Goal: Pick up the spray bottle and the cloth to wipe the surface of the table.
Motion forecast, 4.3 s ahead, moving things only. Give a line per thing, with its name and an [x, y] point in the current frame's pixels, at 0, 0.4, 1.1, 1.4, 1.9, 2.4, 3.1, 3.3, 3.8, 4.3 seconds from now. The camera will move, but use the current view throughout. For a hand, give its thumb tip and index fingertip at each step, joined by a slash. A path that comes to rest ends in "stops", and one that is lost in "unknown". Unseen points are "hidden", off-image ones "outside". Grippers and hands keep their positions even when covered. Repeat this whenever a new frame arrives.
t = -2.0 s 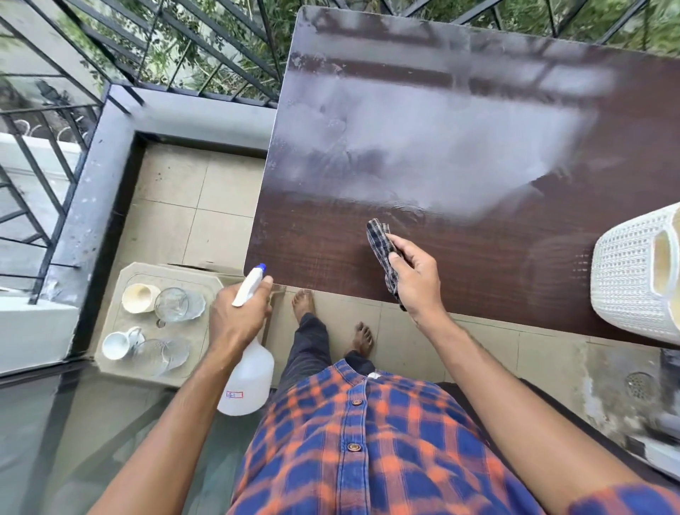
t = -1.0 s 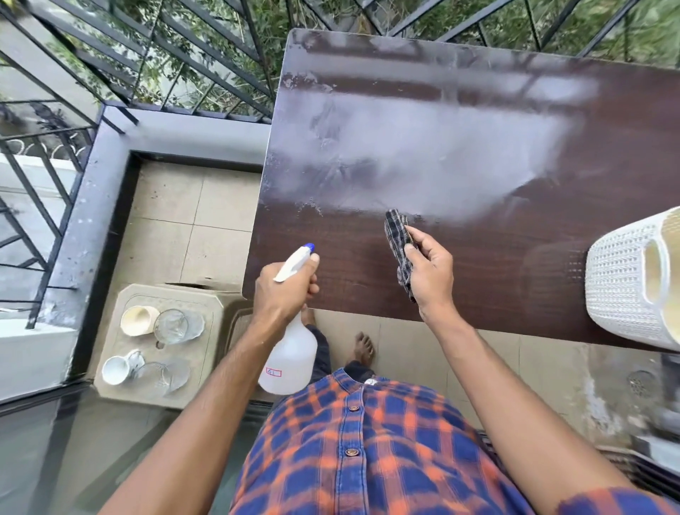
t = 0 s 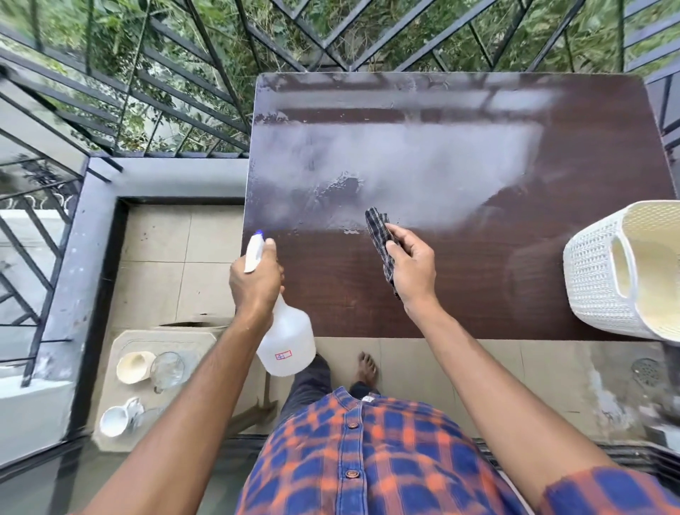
white spray bottle with blue nozzle: [283, 326] [274, 333] [269, 293] [215, 277] [194, 257] [193, 271] [218, 299] [225, 313] [240, 333] [227, 358]
dark checkered cloth: [380, 240] [363, 238] [416, 191] [347, 174] [306, 197] [248, 177] [279, 206] [276, 257] [285, 238] [404, 267]
left hand: [269, 239]/[277, 262] [278, 242]/[282, 263] [279, 212]/[285, 229] [221, 201]/[230, 216] [208, 184]/[213, 197] [207, 198]/[214, 211] [225, 218]/[237, 232] [236, 228]/[247, 243] [245, 246]/[257, 257] [240, 275]/[250, 290]
right hand: [388, 245]/[382, 226] [372, 244]/[366, 226] [417, 209]/[423, 189] [339, 197]/[348, 173] [315, 218]/[309, 197] [256, 202]/[248, 177] [275, 235]/[278, 206] [287, 291]/[277, 264] [285, 274]/[284, 244] [399, 296]/[407, 269]

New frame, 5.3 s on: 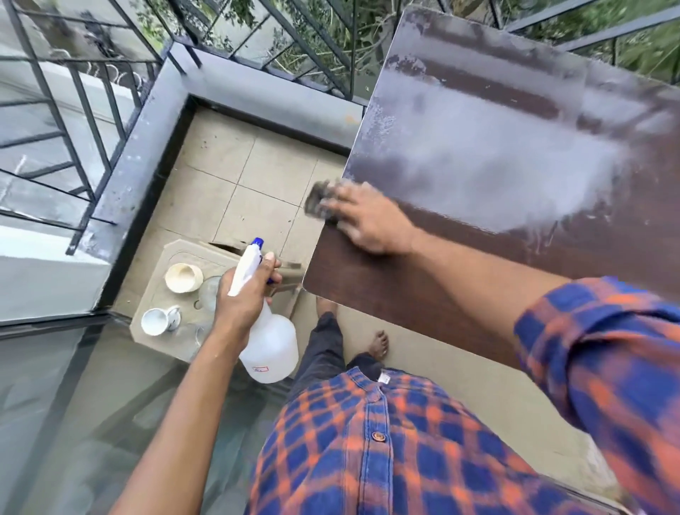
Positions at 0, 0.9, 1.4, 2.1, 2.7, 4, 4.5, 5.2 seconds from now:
white spray bottle with blue nozzle: [268, 334] [322, 334] [396, 298] [414, 199] [438, 115] [336, 149] [355, 130] [376, 128]
dark checkered cloth: [324, 201] [437, 317] [558, 197] [569, 178] [572, 25] [378, 85] outside [587, 28]
left hand: [270, 253]/[279, 262] [354, 257]/[354, 268] [444, 225]/[440, 241] [463, 127]/[456, 143] [469, 32]/[472, 46] [354, 68]/[354, 82] [372, 47]/[372, 62] [404, 43]/[401, 61]
right hand: [341, 227]/[326, 206] [440, 351]/[429, 324] [529, 221]/[548, 196] [525, 209]/[551, 194] [527, 57]/[552, 38] [378, 134]/[372, 110] [415, 19]/outside [552, 67]/[577, 47]

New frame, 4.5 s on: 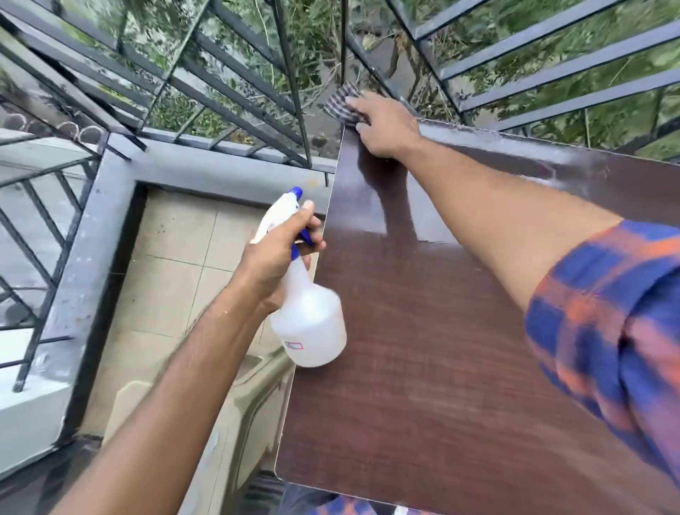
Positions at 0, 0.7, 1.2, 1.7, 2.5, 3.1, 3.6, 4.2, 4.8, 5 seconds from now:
white spray bottle with blue nozzle: [306, 310] [331, 306] [313, 341] [285, 383] [268, 395] [282, 330] [333, 307] [297, 376] [263, 446] [244, 477]
dark checkered cloth: [344, 105] [559, 133] [431, 167] [385, 235] [345, 318] [341, 144] [548, 131] [333, 255] [339, 294] [304, 423]
left hand: [311, 204]/[314, 225] [349, 199]/[349, 220] [337, 229]/[334, 247] [321, 269]/[320, 270] [309, 281]/[310, 301] [318, 232]/[311, 242] [367, 208]/[366, 215] [337, 271]/[342, 273] [314, 340]/[307, 346] [303, 378]/[299, 372]
right hand: [360, 127]/[349, 101] [523, 162]/[547, 136] [433, 195]/[430, 166] [376, 269]/[383, 233] [411, 295]/[405, 271] [347, 173]/[342, 145] [534, 158]/[538, 130] [329, 294]/[314, 265] [354, 323]/[335, 287] [332, 443]/[299, 417]

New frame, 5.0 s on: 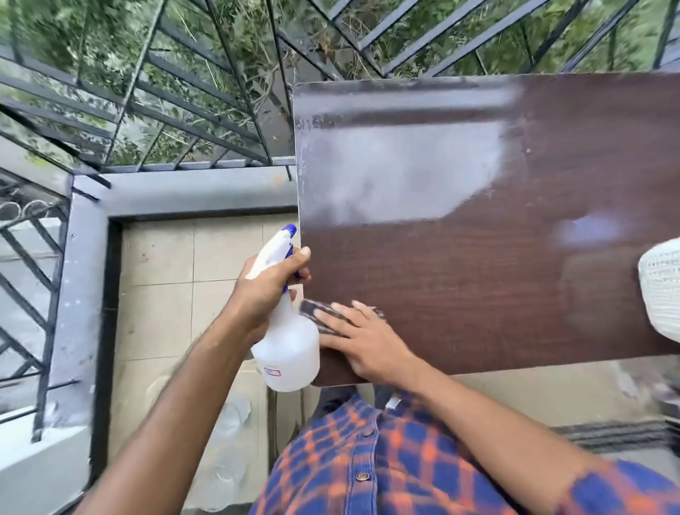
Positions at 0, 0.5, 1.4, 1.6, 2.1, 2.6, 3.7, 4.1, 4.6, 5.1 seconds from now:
white spray bottle with blue nozzle: [285, 336] [308, 371] [418, 421] [422, 417] [436, 417] [407, 431] [228, 470] [247, 457] [246, 450] [274, 424]
dark checkered cloth: [321, 314] [332, 261] [410, 362] [542, 260] [456, 367] [449, 347] [311, 338] [283, 383] [370, 285] [376, 401]
left hand: [309, 250]/[306, 256] [333, 283]/[327, 292] [426, 327]/[425, 332] [431, 323]/[431, 331] [441, 322]/[453, 333] [423, 337]/[425, 349] [246, 376]/[241, 389] [263, 363]/[257, 377] [261, 360]/[257, 369] [304, 341]/[301, 351]
right hand: [349, 348]/[317, 334] [351, 289]/[329, 265] [422, 381]/[388, 370] [524, 281]/[511, 256] [464, 381]/[428, 370] [456, 358]/[420, 343] [344, 348]/[325, 312] [320, 375]/[293, 379] [396, 299]/[375, 275] [427, 403]/[386, 395]

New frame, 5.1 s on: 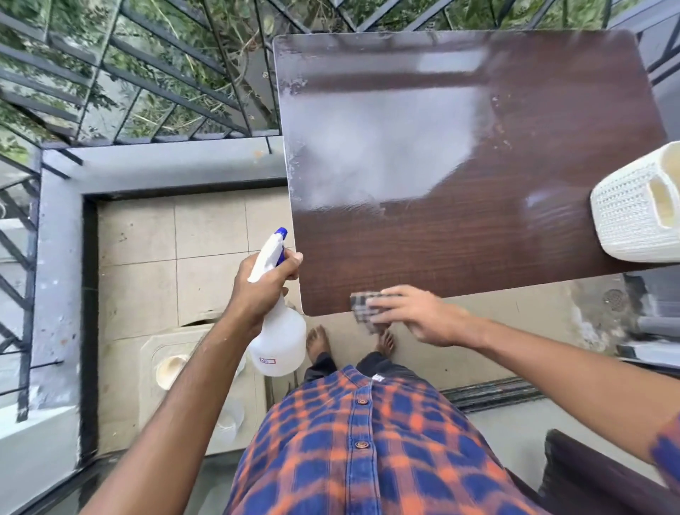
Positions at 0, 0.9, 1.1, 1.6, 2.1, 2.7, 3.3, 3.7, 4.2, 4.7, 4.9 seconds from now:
white spray bottle with blue nozzle: [276, 328] [294, 294] [294, 286] [269, 282] [262, 303] [297, 312] [357, 343] [360, 382] [358, 360] [446, 294] [503, 271]
dark checkered cloth: [368, 309] [422, 268] [358, 273] [328, 201] [381, 240] [357, 274] [395, 310] [328, 292] [401, 308] [565, 295] [612, 280]
left hand: [300, 255]/[298, 264] [322, 224]/[319, 231] [322, 215]/[319, 222] [292, 210]/[289, 215] [280, 232]/[276, 237] [314, 239]/[312, 246] [347, 269]/[345, 275] [325, 319]/[318, 323] [332, 295]/[330, 297] [462, 227]/[464, 237] [530, 205]/[534, 214]
right hand: [413, 321]/[376, 318] [430, 311]/[411, 280] [390, 298]/[361, 281] [353, 223]/[328, 212] [410, 260]/[387, 247] [396, 294]/[364, 283] [428, 325]/[397, 323] [357, 285]/[327, 279] [429, 293]/[408, 316] [598, 298]/[567, 307] [646, 282]/[607, 269]

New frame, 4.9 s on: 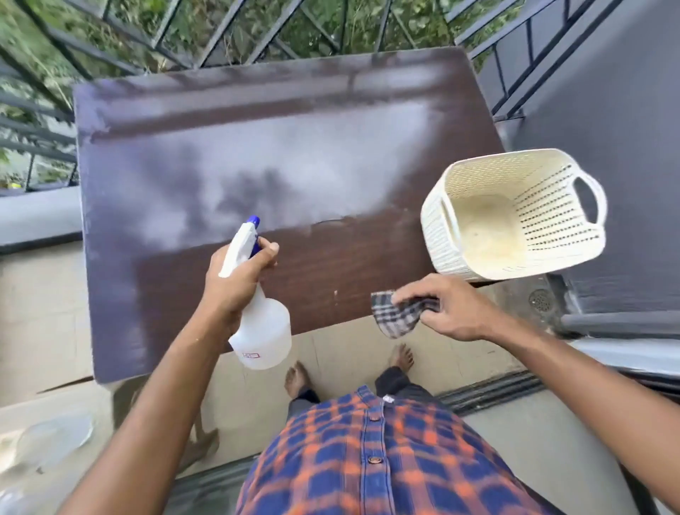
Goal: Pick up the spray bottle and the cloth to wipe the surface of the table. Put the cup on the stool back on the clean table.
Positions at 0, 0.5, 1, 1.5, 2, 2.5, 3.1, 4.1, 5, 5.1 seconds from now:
white spray bottle with blue nozzle: [259, 321] [451, 195] [487, 202] [482, 216] [481, 197] stops
dark checkered cloth: [398, 312] [581, 212] [512, 205] [520, 214] [518, 220] [518, 220] [518, 220] hidden hidden hidden
clear drinking glass: [53, 441] [53, 441] [53, 441] [53, 441] [53, 441] [53, 441] [53, 441] [40, 444] outside [38, 240]
clear drinking glass: [42, 493] [42, 493] [42, 493] [42, 493] [42, 493] [42, 493] hidden [44, 508] outside outside
left hand: [275, 247]/[270, 259] [517, 83]/[505, 89] [540, 164]/[512, 157] [512, 217]/[480, 156] [427, 219]/[420, 210] [260, 271]/[251, 264] [93, 301]/[95, 297] [69, 496]/outside outside outside
right hand: [428, 312]/[393, 300] [571, 206]/[561, 188] [510, 227]/[494, 217] [517, 219]/[507, 206] [531, 168]/[522, 163] [415, 163]/[413, 149] [159, 227]/[184, 216] [28, 484]/outside outside [6, 273]/outside

